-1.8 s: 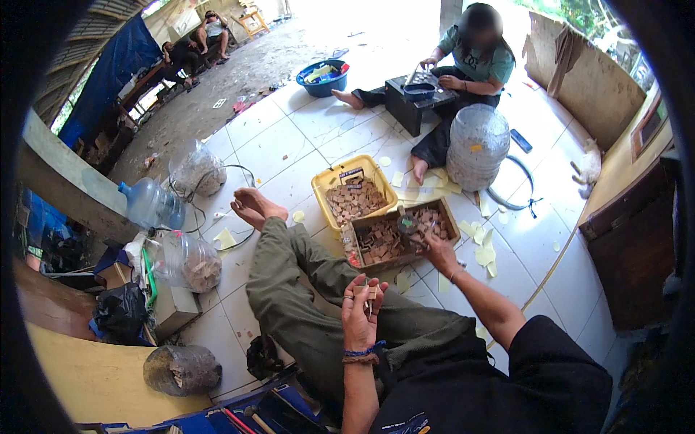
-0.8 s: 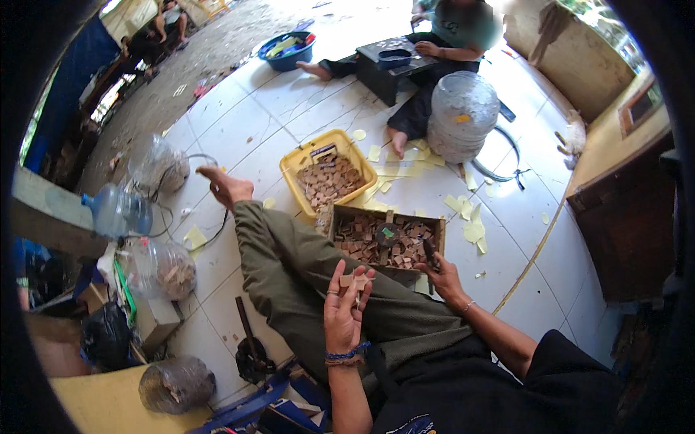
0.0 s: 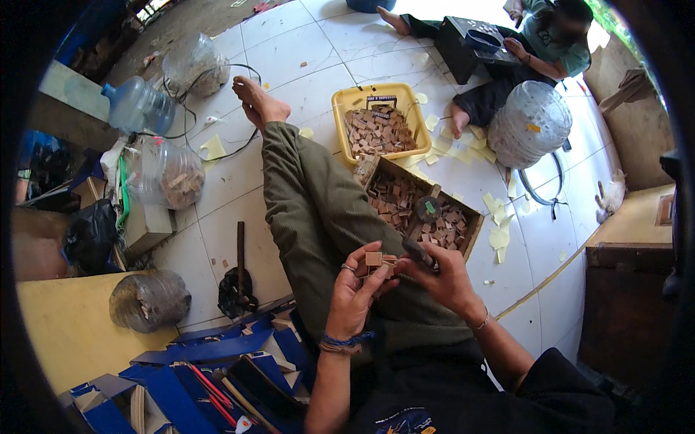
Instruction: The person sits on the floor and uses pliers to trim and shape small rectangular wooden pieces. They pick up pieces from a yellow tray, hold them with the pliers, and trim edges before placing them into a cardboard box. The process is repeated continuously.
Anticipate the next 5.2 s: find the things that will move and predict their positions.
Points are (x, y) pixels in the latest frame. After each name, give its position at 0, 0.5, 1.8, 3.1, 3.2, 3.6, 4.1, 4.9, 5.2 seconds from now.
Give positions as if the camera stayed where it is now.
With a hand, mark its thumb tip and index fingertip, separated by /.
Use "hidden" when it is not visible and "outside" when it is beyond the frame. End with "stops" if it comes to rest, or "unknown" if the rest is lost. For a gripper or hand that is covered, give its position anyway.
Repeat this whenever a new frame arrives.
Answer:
metal pliers: (419, 255) (416, 259) (434, 281) (421, 279) (422, 278) (421, 278) (427, 284) (439, 285) (438, 288)
small wooden piece with wire: (374, 258) (378, 282) (406, 278) (394, 279) (394, 279) (393, 281) (397, 283) (404, 297) (402, 300)
handful of wired wooden pieces: (369, 272) (366, 308) (392, 311) (394, 311) (396, 313) (396, 315) (391, 315) hidden hidden
left hand: (378, 266)/(378, 249) (364, 276)/(373, 274) (392, 275)/(399, 273) (404, 285)/(395, 266) (405, 286)/(396, 266) (404, 286)/(395, 267) (404, 291)/(398, 273) (401, 308)/(406, 284) (401, 310)/(406, 287)
right hand: (403, 267)/(407, 252) (404, 277)/(405, 266) (444, 292)/(430, 258) (430, 291)/(421, 262) (429, 290)/(422, 262) (429, 290)/(421, 262) (423, 301)/(422, 280) (440, 299)/(435, 277) (439, 303)/(433, 281)

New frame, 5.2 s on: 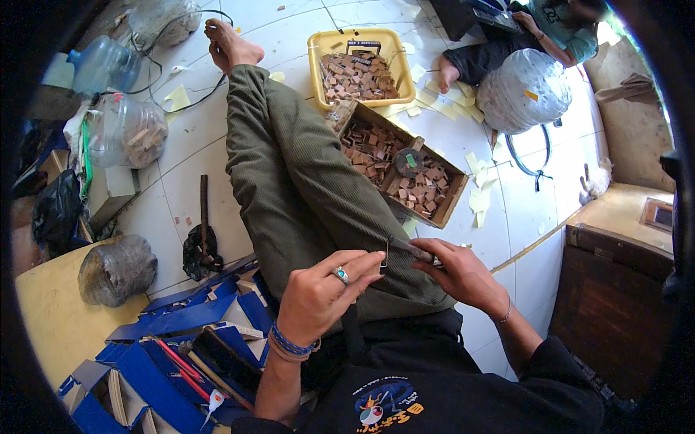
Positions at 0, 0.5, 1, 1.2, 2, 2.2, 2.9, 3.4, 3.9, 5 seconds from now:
metal pliers: (417, 253) (415, 253) (412, 252) (413, 255) (463, 245) (468, 251) (394, 216) (412, 214) (401, 232) (397, 238)
small wooden piece with wire: (377, 267) (376, 266) (361, 244) (362, 245) hidden hidden hidden hidden hidden hidden
small wooden piece with wire: hidden hidden hidden hidden hidden hidden (369, 229) (381, 212) (338, 241) (368, 254)
handful of wired wooden pieces: hidden hidden (362, 286) (365, 287) hidden hidden (348, 238) (326, 246) (327, 254) (336, 266)
left hand: (375, 278)/(381, 252) (376, 274)/(381, 244) (379, 250)/(379, 247) (381, 250)/(382, 250) (445, 212)/(429, 214) (441, 206)/(422, 202) (338, 210)/(355, 210) (326, 223)/(329, 211) (326, 222)/(337, 222) (356, 247)/(362, 236)
right hand: (417, 269)/(412, 244) (419, 269)/(417, 246) (408, 264)/(411, 243) (405, 275)/(408, 256) (458, 241)/(445, 246) (465, 240)/(453, 246) (382, 242)/(390, 221) (389, 216)/(386, 220) (389, 246)/(387, 231) (400, 254)/(392, 224)

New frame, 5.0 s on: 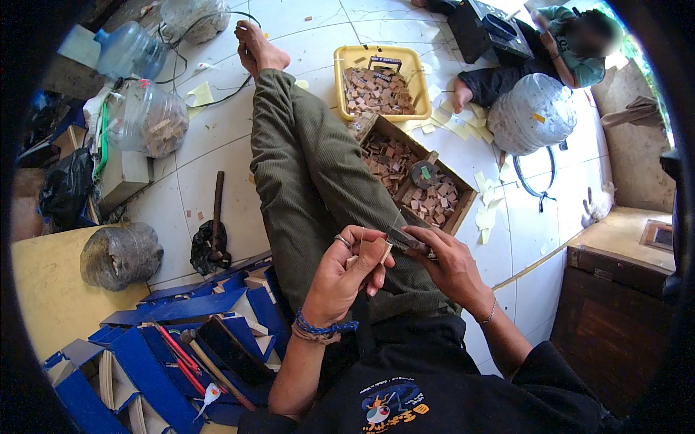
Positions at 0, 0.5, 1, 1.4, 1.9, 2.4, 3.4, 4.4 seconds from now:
metal pliers: (410, 242) (413, 238) (413, 247) (414, 260) (417, 249) (420, 250) (438, 283) (439, 254)
small wooden piece with wire: (386, 252) (382, 239) (386, 236) (386, 252) (380, 261) (371, 249) (398, 243) hidden
handful of wired wooden pieces: (354, 261) (359, 252) (356, 254) (351, 263) (357, 266) (350, 257) (379, 255) (381, 228)
left hand: (376, 244)/(380, 235) (388, 246)/(379, 232) (386, 243)/(385, 230) (385, 259)/(385, 244) (384, 270)/(384, 249) (377, 257)/(374, 238) (410, 255)/(406, 247) (389, 217)/(389, 195)
right hand: (412, 257)/(407, 228) (414, 253)/(415, 230) (407, 268)/(410, 253) (417, 283)/(414, 270) (418, 271)/(414, 246) (417, 265)/(419, 244) (438, 286)/(423, 303) (437, 254)/(423, 255)

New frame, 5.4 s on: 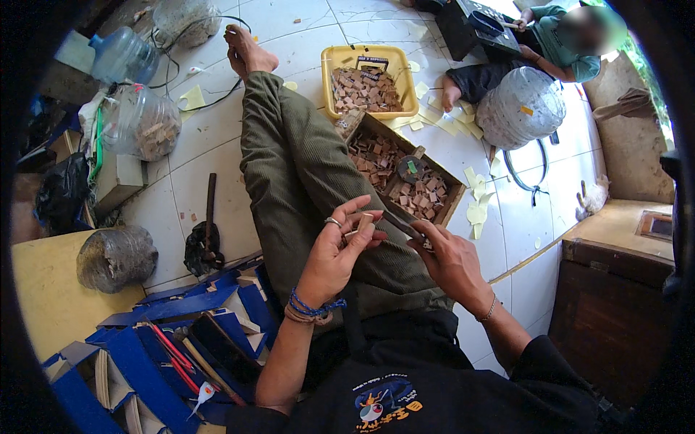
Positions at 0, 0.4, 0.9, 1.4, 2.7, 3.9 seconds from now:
metal pliers: (408, 230) (406, 237) (396, 242) (410, 237) (441, 272) (398, 231)
small wooden piece with wire: (364, 220) (372, 245) (366, 253) (377, 250) (405, 297) (362, 248)
handful of wired wooden pieces: (350, 234) (355, 232) hidden hidden hidden (326, 216)
left hand: (369, 227)/(368, 199) (346, 222)/(353, 211) (359, 245)/(363, 236) (363, 244)/(370, 239) (346, 216)/(360, 231) (332, 217)/(327, 184)
right hand: (414, 246)/(416, 226) (406, 247)/(408, 225) (394, 257)/(402, 234) (408, 253)/(416, 229) (423, 294)/(428, 265) (390, 250)/(396, 224)

